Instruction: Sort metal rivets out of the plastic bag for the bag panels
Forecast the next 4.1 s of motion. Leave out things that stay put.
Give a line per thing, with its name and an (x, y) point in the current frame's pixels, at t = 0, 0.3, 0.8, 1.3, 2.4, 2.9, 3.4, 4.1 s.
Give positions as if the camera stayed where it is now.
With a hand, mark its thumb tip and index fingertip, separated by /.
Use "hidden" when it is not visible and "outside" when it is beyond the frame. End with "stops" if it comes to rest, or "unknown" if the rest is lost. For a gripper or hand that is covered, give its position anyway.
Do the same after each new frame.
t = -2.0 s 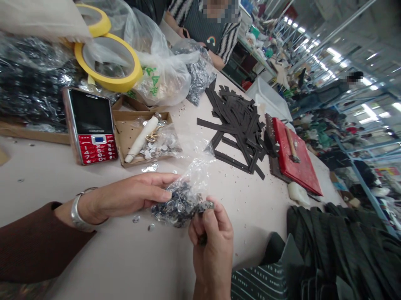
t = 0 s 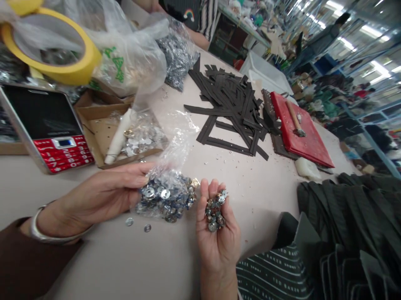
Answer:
clear plastic bag of metal rivets: (168, 188) (166, 189) (165, 187) (163, 183) (165, 182) (165, 184) (168, 188) (158, 190)
handful of metal rivets: (216, 212) (210, 211) (209, 209) (207, 211) (204, 208) (203, 210) (198, 206) (192, 214)
left hand: (149, 177)/(171, 164) (149, 179)/(172, 164) (149, 176)/(170, 163) (148, 171)/(171, 162) (146, 172)/(168, 160) (149, 175)/(173, 161) (144, 181)/(170, 162) (147, 175)/(162, 167)
right hand: (225, 199)/(225, 186) (228, 198)/(220, 189) (230, 197)/(219, 186) (226, 197)/(216, 189) (242, 198)/(213, 180) (225, 198)/(214, 184) (181, 209)/(193, 188) (173, 220)/(181, 204)

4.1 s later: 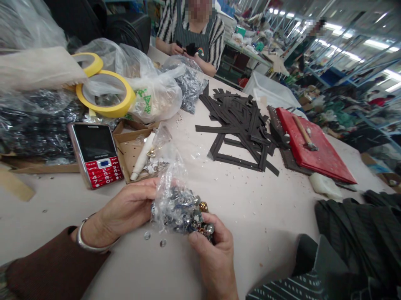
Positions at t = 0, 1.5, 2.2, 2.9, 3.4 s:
clear plastic bag of metal rivets: (177, 206) (171, 221) (172, 221) (171, 215) hidden
handful of metal rivets: (207, 231) (215, 226) (209, 228) (202, 229) (212, 228)
left hand: (172, 193)/(182, 186) (179, 201)/(181, 200) (180, 199)/(183, 201) (177, 195)/(183, 193) unknown
right hand: (190, 236)/(196, 221) (200, 226)/(189, 215) (202, 222)/(193, 220) (218, 225)/(203, 217) (207, 225)/(214, 208)

